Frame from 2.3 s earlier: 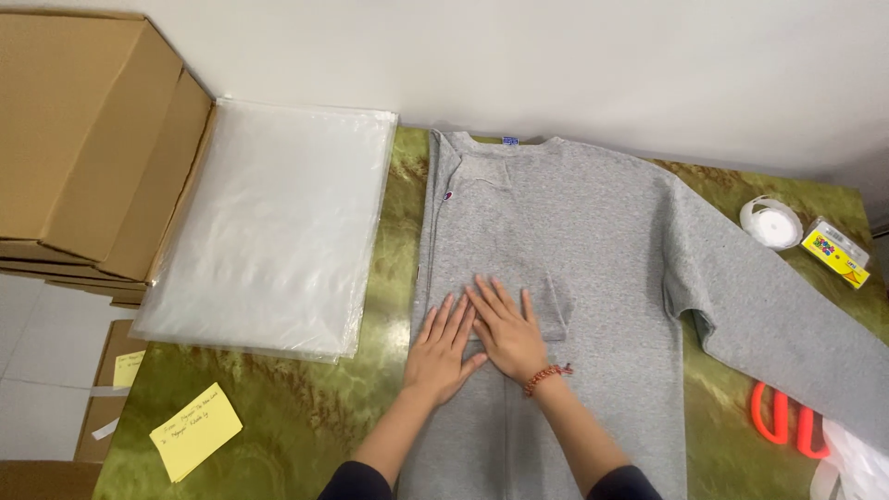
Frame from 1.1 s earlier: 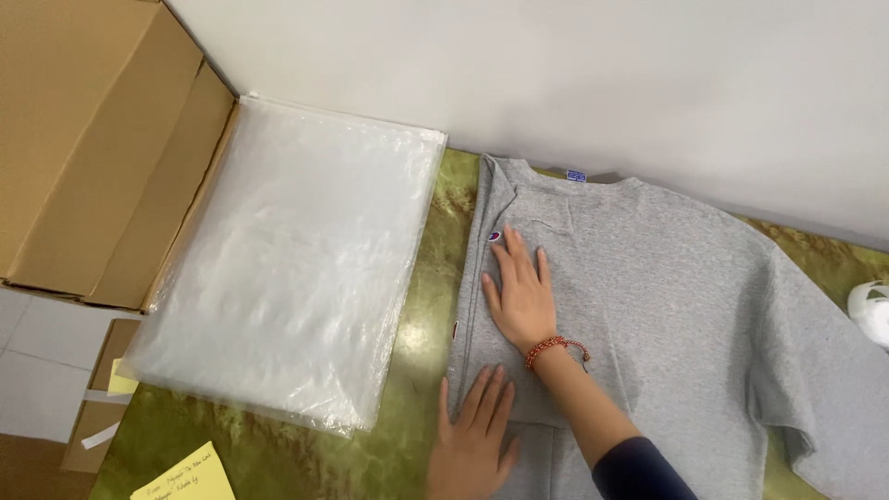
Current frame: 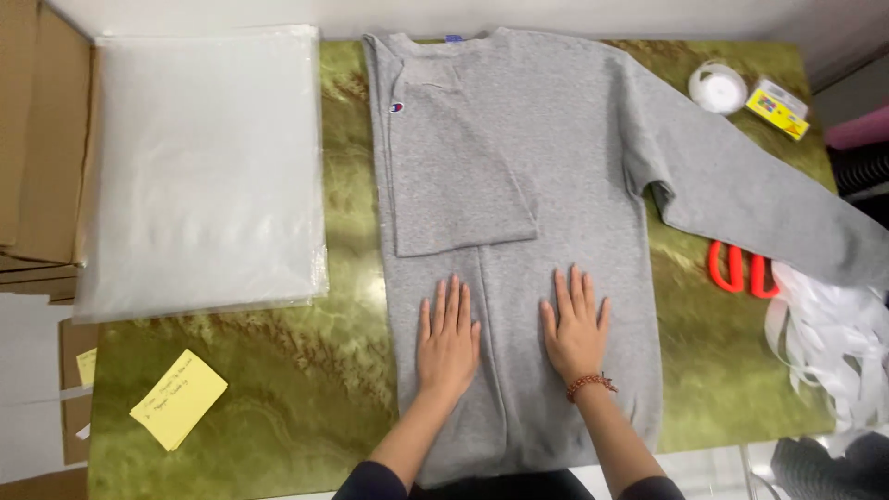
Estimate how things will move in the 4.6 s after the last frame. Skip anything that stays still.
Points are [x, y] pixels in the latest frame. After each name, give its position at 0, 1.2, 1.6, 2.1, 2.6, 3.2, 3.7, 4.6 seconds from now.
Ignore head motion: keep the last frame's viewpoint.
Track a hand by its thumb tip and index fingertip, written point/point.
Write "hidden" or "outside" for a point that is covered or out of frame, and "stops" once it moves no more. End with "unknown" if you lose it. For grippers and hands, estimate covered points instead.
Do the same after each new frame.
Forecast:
gray sweatshirt: [517, 236] [517, 236] [517, 236] [484, 242] [532, 252] [499, 254] [503, 241] [494, 253]
left hand: [477, 323]/[467, 286] [606, 309]/[598, 271] [653, 305]/[638, 267] [653, 296]/[633, 259] [648, 308]/[615, 274] [565, 220]/[567, 226] [489, 289]/[473, 294] [378, 36]/[407, 49]
right hand: [544, 304]/[558, 272] [648, 367]/[640, 368] [823, 320]/[803, 309] [847, 263]/[831, 276] outside [627, 256]/[613, 270] [604, 330]/[600, 317] [564, 403]/[563, 367]

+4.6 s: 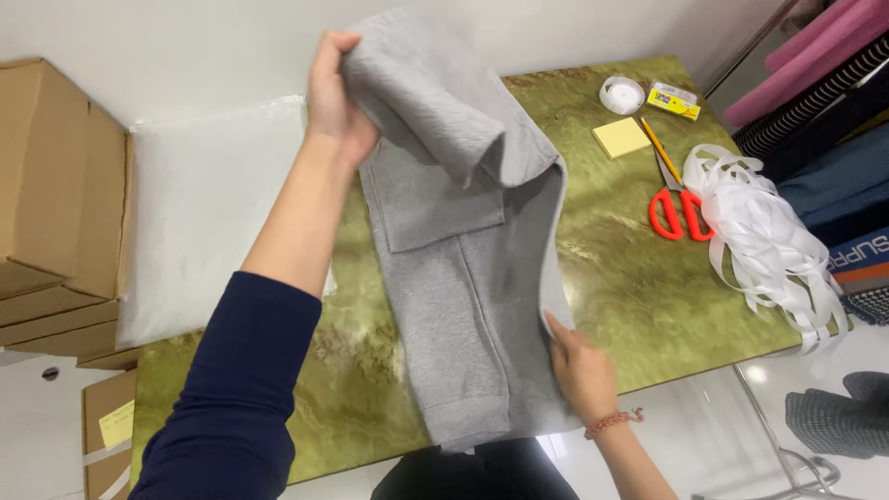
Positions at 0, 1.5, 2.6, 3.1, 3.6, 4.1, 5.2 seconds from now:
gray sweatshirt: [472, 236] [454, 250] [437, 243] [430, 219] [433, 223] [431, 206] [430, 209]
left hand: [356, 38]/[374, 47] [482, 302]/[477, 305] [333, 266]/[299, 255] [227, 233]/[235, 245] [253, 270]/[227, 274] [116, 182]/[107, 193] [424, 225]/[405, 222]
right hand: [556, 344]/[548, 314] [523, 395]/[525, 393] [463, 222]/[464, 214] [427, 178]/[425, 171] [442, 128]/[444, 111] [450, 137]/[446, 127] [462, 204]/[457, 196]

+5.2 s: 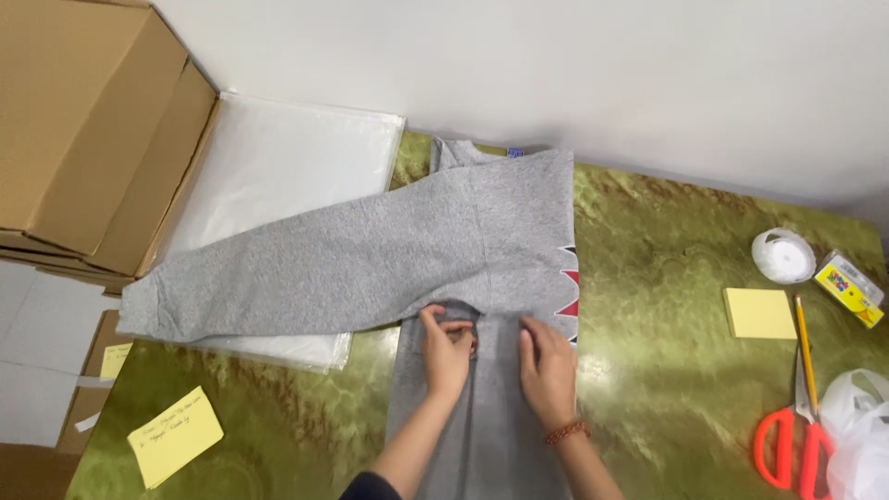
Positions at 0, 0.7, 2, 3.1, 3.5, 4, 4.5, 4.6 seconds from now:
gray sweatshirt: [483, 312] [488, 299] [487, 298] [485, 295] [482, 291] [485, 311] [486, 319] [486, 319]
left hand: [469, 330]/[450, 317] [493, 309]/[480, 337] [482, 328]/[471, 336] [462, 325]/[464, 322] [203, 300]/[148, 301] [125, 278]/[119, 287] [111, 290]/[100, 288] [134, 278]/[127, 280]
right hand: [522, 334]/[520, 318] [525, 177]/[537, 161] [537, 192]/[552, 170] [519, 200]/[537, 180] [480, 246]/[499, 222] [491, 316]/[496, 277] [476, 321]/[465, 296] [475, 321]/[463, 298]

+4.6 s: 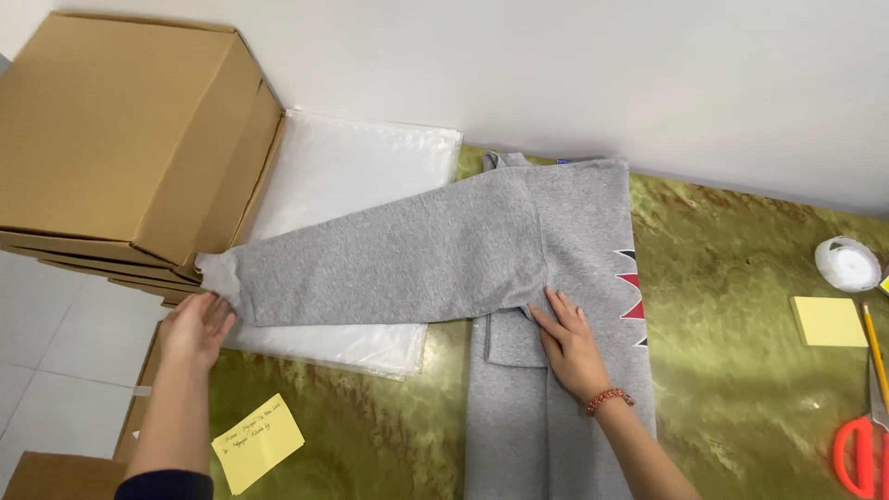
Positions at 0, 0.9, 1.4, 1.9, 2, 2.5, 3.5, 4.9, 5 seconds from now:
gray sweatshirt: [549, 331] [554, 347] [546, 347] [547, 348] [545, 347] [549, 344] [539, 338] [539, 348] [540, 355]
left hand: [208, 292]/[201, 293] [505, 215]/[538, 183] outside [486, 351]/[488, 339] [475, 333]/[473, 322] [480, 322]/[504, 337] [482, 319]/[466, 309] outside outside
right hand: [542, 332]/[528, 309] [538, 328]/[518, 332] outside/[644, 496] unknown

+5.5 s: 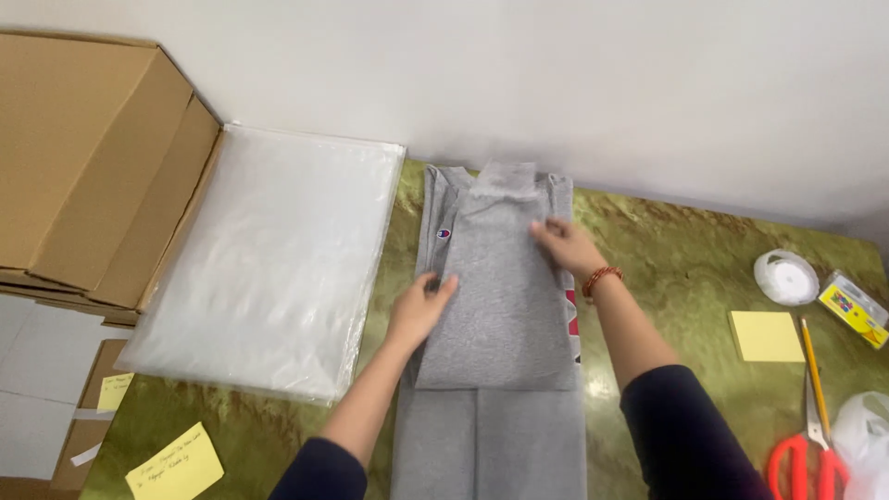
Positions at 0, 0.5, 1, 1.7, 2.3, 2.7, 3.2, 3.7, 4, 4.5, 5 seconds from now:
gray sweatshirt: [495, 354] [495, 365] [500, 365] [495, 368] [492, 357] [490, 355] [492, 355] [501, 367] [497, 366] [498, 372] [494, 361]
left hand: [457, 280]/[438, 278] [445, 334]/[432, 307] [453, 355]/[434, 324] [425, 395]/[404, 397] [425, 352]/[410, 345] [410, 337]/[411, 334] [407, 335]/[411, 330] [410, 372]/[403, 362] [409, 364]/[405, 365] [415, 347]/[409, 343] [422, 336]/[414, 323]
right hand: [522, 237]/[536, 235] [540, 262]/[542, 263] [545, 241]/[559, 236] [562, 254]/[558, 238] [548, 246]/[559, 241] [542, 237]/[555, 256] [550, 238]/[559, 255] [552, 315]/[569, 316] [554, 319]/[566, 314] [564, 318]/[574, 314] [560, 271]/[573, 261]

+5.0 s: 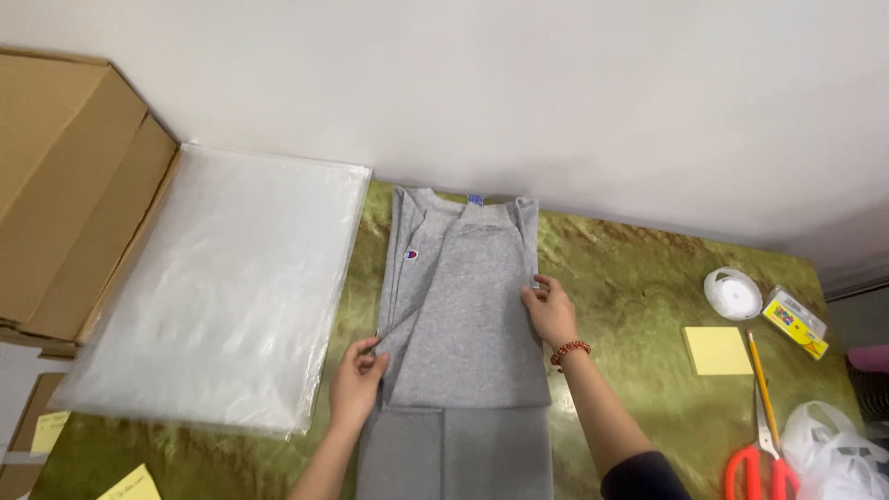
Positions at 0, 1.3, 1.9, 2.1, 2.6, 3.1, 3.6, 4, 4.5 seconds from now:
gray sweatshirt: [460, 382] [466, 385] [462, 410] [462, 410] [460, 404] [459, 405] [454, 418] [452, 408] [455, 395]
left hand: [386, 358]/[378, 345] [384, 366]/[374, 351] [417, 478]/[393, 422] outside outside outside outside [356, 447]/[347, 440] [355, 403]/[350, 401]
right hand: [523, 290]/[535, 280] [505, 244]/[521, 222] [495, 484]/[503, 441] outside outside outside outside [526, 494]/[545, 474] [539, 425]/[547, 430]

